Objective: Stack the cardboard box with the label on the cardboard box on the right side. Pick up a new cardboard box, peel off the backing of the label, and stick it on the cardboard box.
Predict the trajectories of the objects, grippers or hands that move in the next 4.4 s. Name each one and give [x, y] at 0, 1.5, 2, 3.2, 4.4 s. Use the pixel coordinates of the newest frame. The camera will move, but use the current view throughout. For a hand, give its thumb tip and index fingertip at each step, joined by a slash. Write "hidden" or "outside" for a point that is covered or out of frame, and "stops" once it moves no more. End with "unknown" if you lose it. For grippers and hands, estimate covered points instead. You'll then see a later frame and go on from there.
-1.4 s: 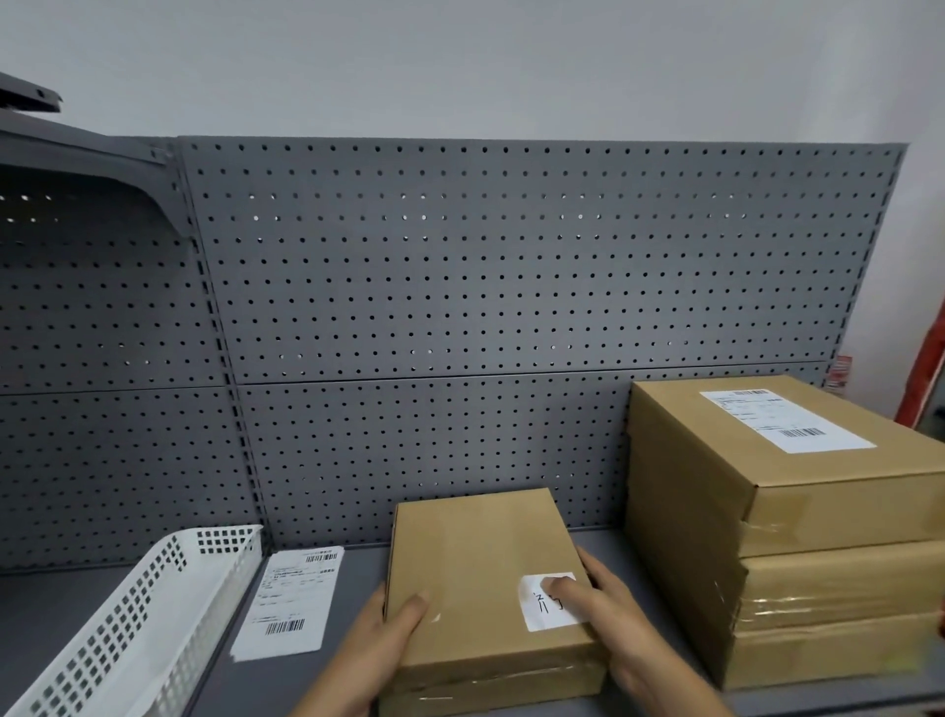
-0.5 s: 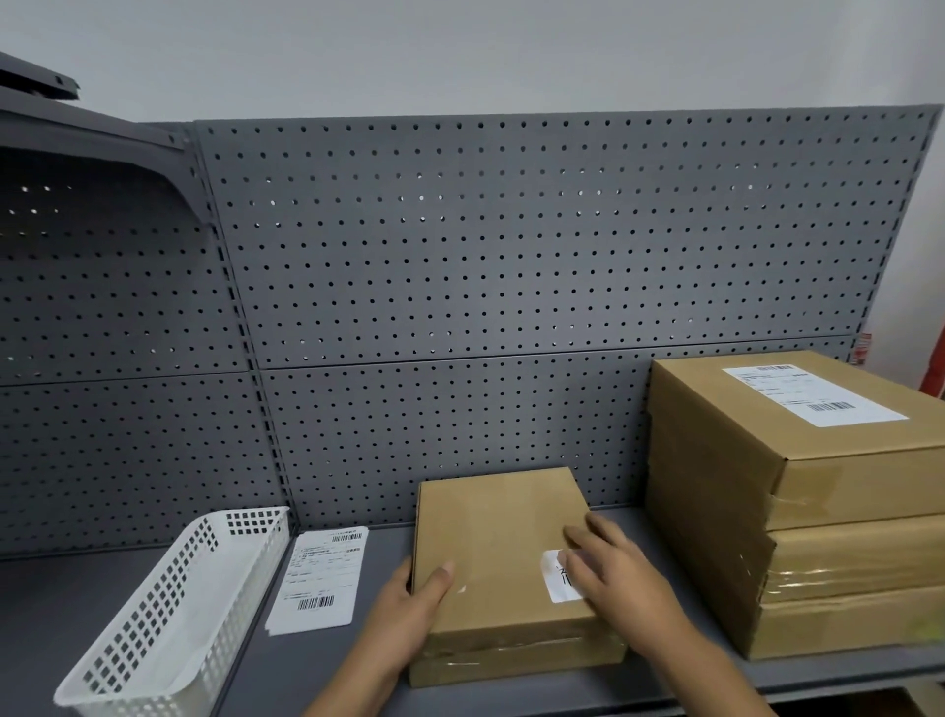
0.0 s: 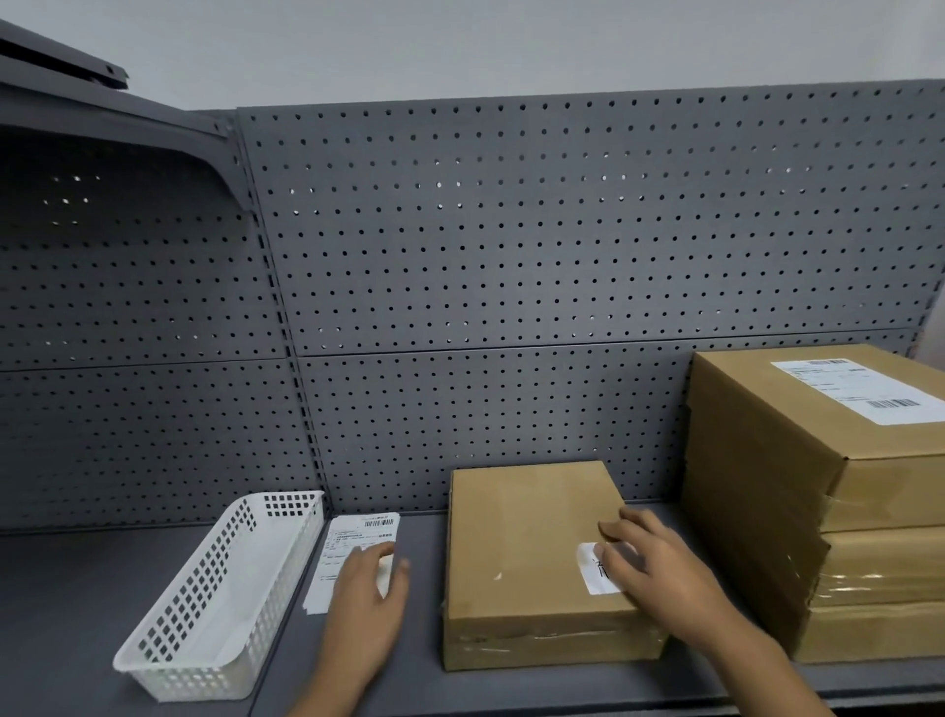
printed shipping label: [351, 554] [416, 496] [500, 501] [489, 458] [466, 454]
left hand: [401, 563]/[398, 552] [394, 517]/[401, 507] [494, 536]/[497, 524] [501, 527]/[510, 503] [481, 509]/[493, 476]
right hand: [598, 545]/[596, 525] [546, 522]/[532, 520] [506, 515]/[485, 521] [516, 531]/[501, 491] [512, 502]/[492, 472]

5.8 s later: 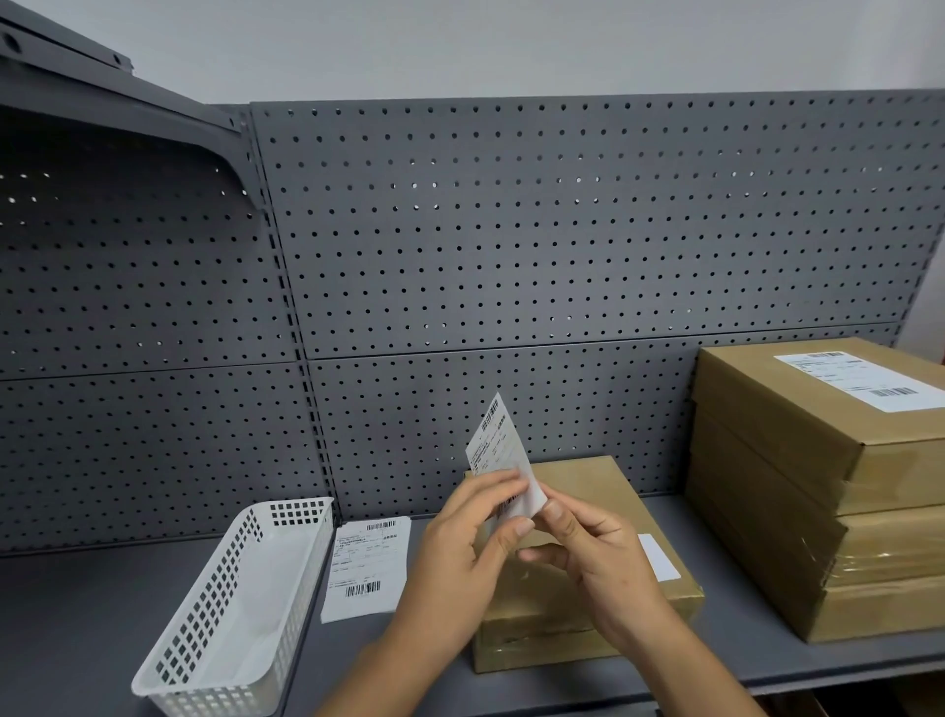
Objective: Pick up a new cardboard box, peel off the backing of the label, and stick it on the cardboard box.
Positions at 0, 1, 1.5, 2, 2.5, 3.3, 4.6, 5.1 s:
printed shipping label: [502, 458] [534, 479] [545, 478] [540, 485] [557, 480] [535, 488] [506, 487] [411, 483]
white label backing paper: hidden hidden hidden hidden hidden [559, 469] [580, 495] [660, 481]
left hand: [520, 515]/[527, 481] [523, 515]/[531, 478] [527, 512]/[532, 473] [535, 513]/[540, 473] [535, 517]/[559, 491] [505, 488]/[518, 493] [485, 476]/[493, 477] [365, 489]/[379, 498]
right hand: [544, 495]/[520, 478] [554, 495]/[525, 478] [558, 489]/[530, 489] [549, 486]/[538, 475] [543, 494]/[541, 501] [543, 488]/[539, 500] [567, 498]/[591, 463] [659, 481]/[647, 478]

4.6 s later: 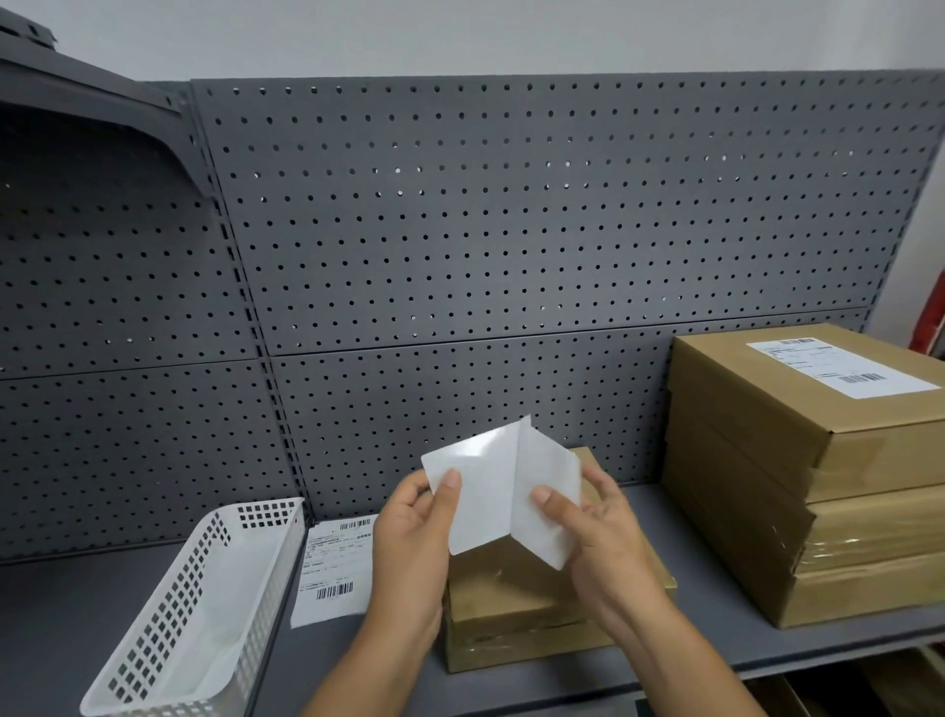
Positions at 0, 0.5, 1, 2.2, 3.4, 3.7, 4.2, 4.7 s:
printed shipping label: [475, 485] [377, 484] [185, 541] outside [198, 519] [411, 479] [496, 488] [529, 490]
white label backing paper: [548, 492] [631, 476] [463, 473] [202, 636] [215, 621] stops
left hand: [453, 475]/[462, 475] [328, 491]/[343, 500] [138, 584]/[153, 553] outside [197, 534]/[228, 538] [407, 531]/[407, 489] [512, 558]/[465, 469] [493, 504]/[480, 470]
right hand: [538, 495]/[563, 457] [632, 473]/[619, 471] [472, 489]/[455, 508] [198, 665]/[226, 649] [426, 512]/[400, 502] [455, 482]/[435, 479] [527, 485]/[525, 468] [562, 494]/[573, 460]

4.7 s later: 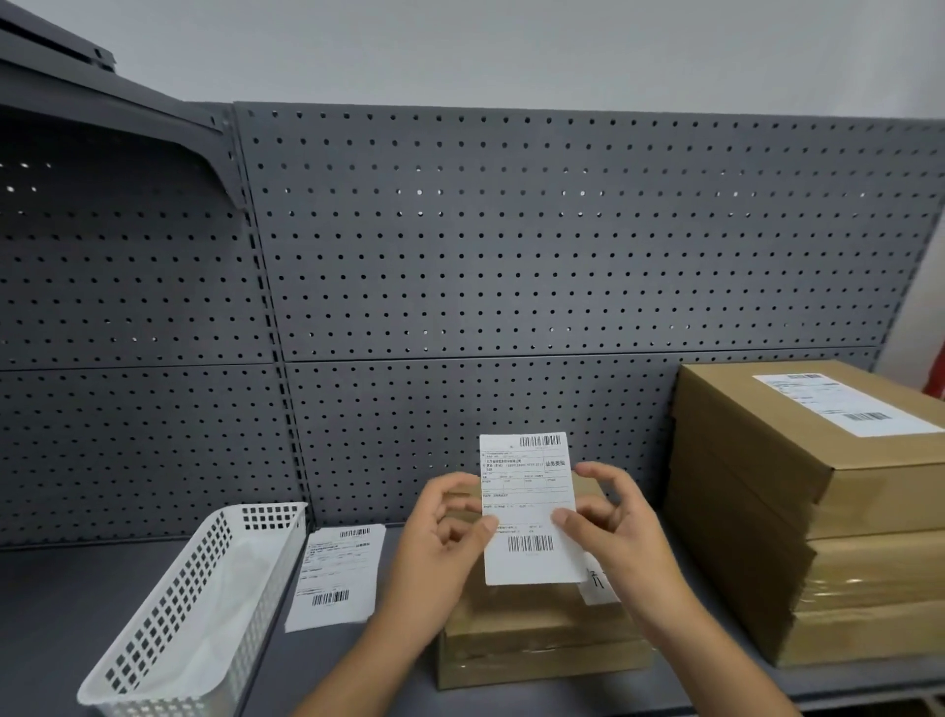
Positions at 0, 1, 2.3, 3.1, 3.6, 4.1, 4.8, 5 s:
printed shipping label: [529, 507] [532, 522] [532, 526] [530, 528] [531, 530] [529, 532] stops
left hand: [492, 519]/[481, 485] [517, 552]/[508, 523] [535, 551]/[497, 477] [527, 560]/[492, 479] [520, 516]/[496, 476] [507, 502]/[493, 480] [500, 488]/[484, 494] [506, 481]/[483, 483]
right hand: [561, 514]/[574, 481] [555, 545]/[550, 521] [541, 566]/[543, 502] [557, 572]/[539, 507] [526, 525]/[538, 479] [538, 493]/[554, 464] [561, 505]/[558, 495] [533, 475]/[555, 483]

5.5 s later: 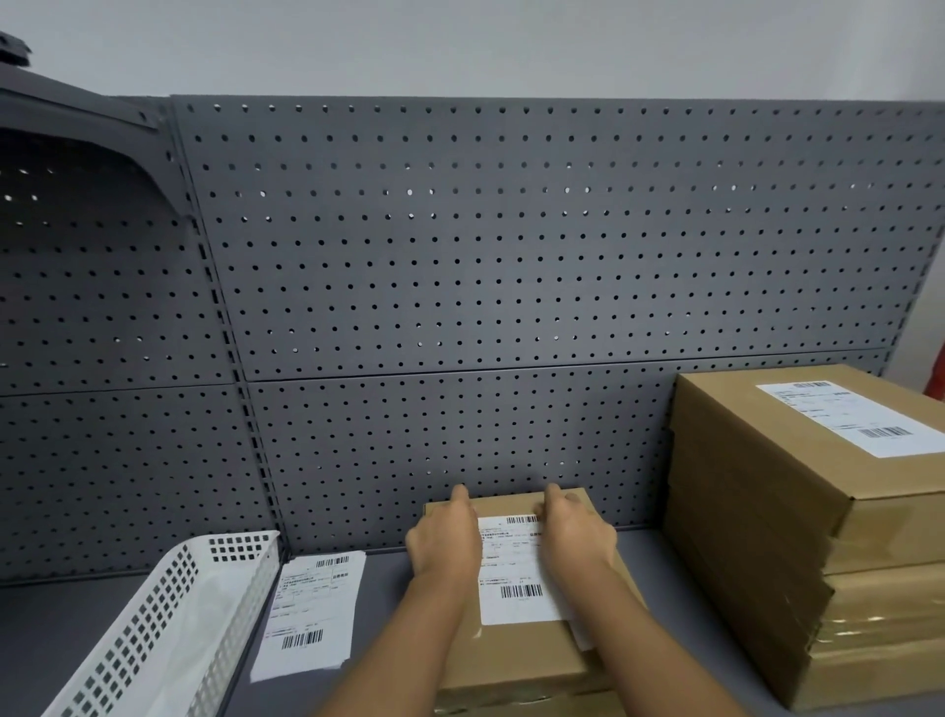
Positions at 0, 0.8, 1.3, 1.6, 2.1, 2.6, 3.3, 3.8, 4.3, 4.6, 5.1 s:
cardboard box with handwritten sticker: [529, 603] [529, 603] [529, 603] [529, 603] [529, 603] [529, 603] [532, 606] [514, 595] [506, 533] [552, 467] [702, 394]
left hand: [461, 504]/[458, 507] [489, 517]/[471, 514] [487, 528]/[475, 517] [507, 566]/[511, 546] [505, 586]/[508, 551] [499, 607]/[507, 581] [472, 641]/[419, 593] [436, 636]/[399, 587] [405, 569]/[406, 527] [457, 498]/[461, 459] [653, 404]/[645, 368]
right hand: [547, 506]/[551, 508] [521, 518]/[549, 514] [553, 531]/[548, 535] [533, 561]/[523, 561] [543, 592]/[523, 574] [550, 603]/[539, 574] [611, 614]/[598, 608] [599, 610]/[579, 601] [608, 530]/[591, 541] [678, 440]/[653, 452] [866, 339]/[835, 365]

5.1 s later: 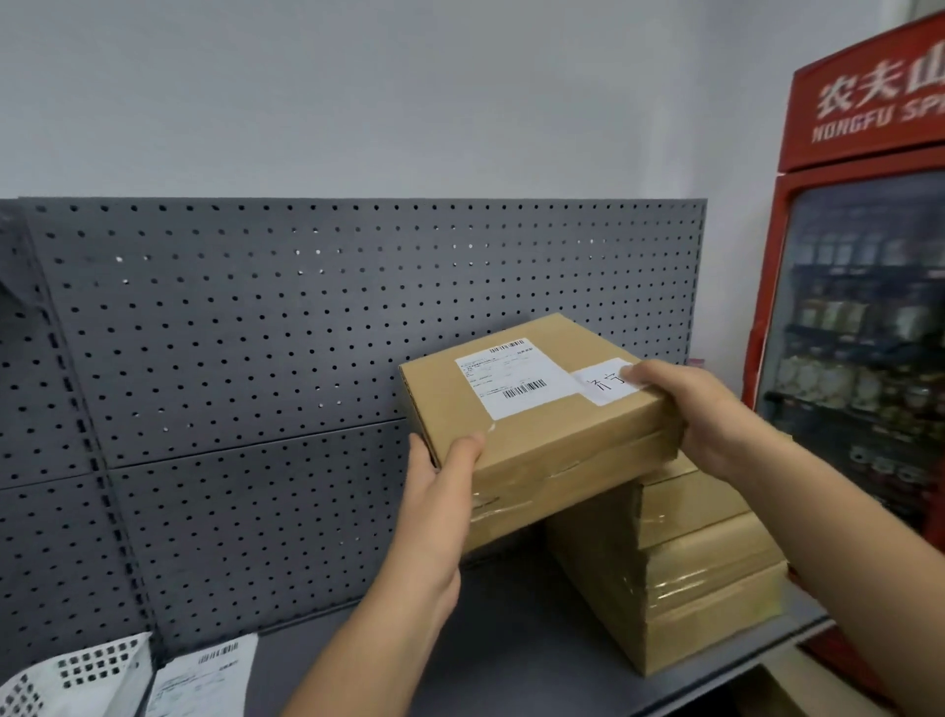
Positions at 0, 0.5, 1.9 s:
cardboard box with handwritten sticker: [537, 421] [646, 393] [678, 394]
left hand: [479, 435]/[474, 407] [631, 389]/[563, 376] [656, 380]/[580, 387]
right hand: [620, 369]/[614, 388] [728, 350]/[719, 362] [762, 357]/[756, 363]

